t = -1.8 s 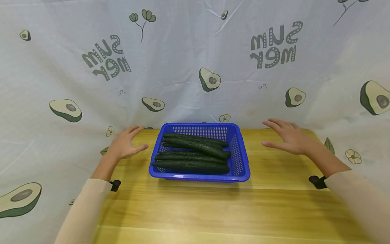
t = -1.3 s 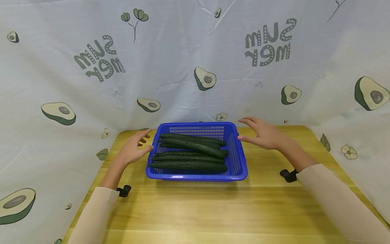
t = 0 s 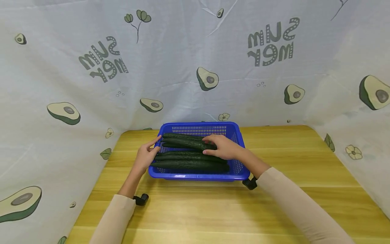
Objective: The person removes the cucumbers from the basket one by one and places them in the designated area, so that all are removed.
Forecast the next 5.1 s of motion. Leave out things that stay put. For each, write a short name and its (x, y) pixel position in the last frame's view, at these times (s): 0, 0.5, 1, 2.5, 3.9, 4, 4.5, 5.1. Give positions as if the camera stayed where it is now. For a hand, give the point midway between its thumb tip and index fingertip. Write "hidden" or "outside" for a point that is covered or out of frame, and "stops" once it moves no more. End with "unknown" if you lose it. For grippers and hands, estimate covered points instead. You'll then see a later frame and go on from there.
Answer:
dark green cucumber: (194, 144) (192, 147) (193, 146) (251, 128) (273, 139) (273, 139) stops
right hand: (210, 146) (209, 149) (211, 146) (274, 130) (292, 139) (291, 140) (288, 142) (286, 139)

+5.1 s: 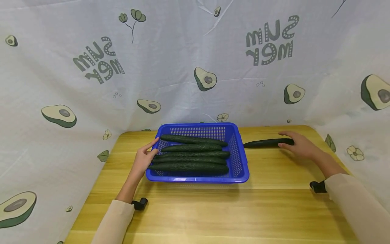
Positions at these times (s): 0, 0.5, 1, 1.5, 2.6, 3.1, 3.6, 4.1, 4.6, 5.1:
right hand: (286, 140) (275, 129) (252, 125) (229, 121) (201, 133) (199, 141) stops

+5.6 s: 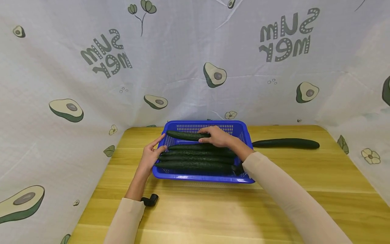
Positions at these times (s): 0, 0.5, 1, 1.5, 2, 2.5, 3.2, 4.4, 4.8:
long dark green cucumber: (200, 137) (203, 132) (212, 127) (236, 128) (259, 129) (281, 131) (301, 142) (289, 150) (288, 149)
right hand: (205, 137) (207, 132) (216, 128) (240, 129) (263, 130) (285, 133) (304, 143) (291, 150) (291, 146)

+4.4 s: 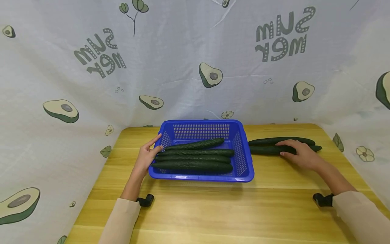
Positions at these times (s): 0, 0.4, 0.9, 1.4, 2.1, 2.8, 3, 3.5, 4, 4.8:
right hand: (287, 150) (287, 146) (276, 134) (250, 126) (217, 122) (199, 137) (199, 140) (199, 146) (202, 149) (198, 142)

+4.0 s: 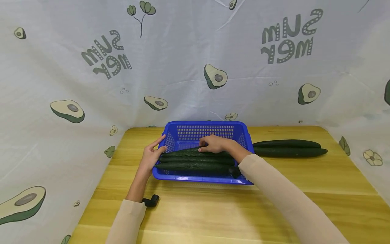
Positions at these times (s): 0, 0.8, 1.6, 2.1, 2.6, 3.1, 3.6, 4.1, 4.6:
short dark green cucumber: (197, 150) (195, 143) (201, 133) (222, 132) (247, 135) (268, 140) (287, 143) (283, 156) (280, 160)
right hand: (205, 151) (202, 143) (214, 133) (237, 132) (262, 134) (283, 139) (304, 143) (297, 155) (293, 161)

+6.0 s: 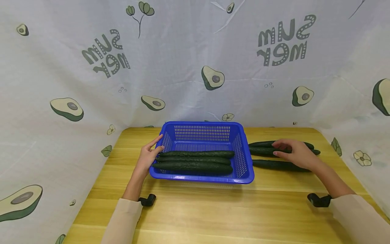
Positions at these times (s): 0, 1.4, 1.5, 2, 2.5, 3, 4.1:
right hand: (282, 151) (221, 133) (218, 133) (206, 139) (206, 145) (202, 152) (202, 155)

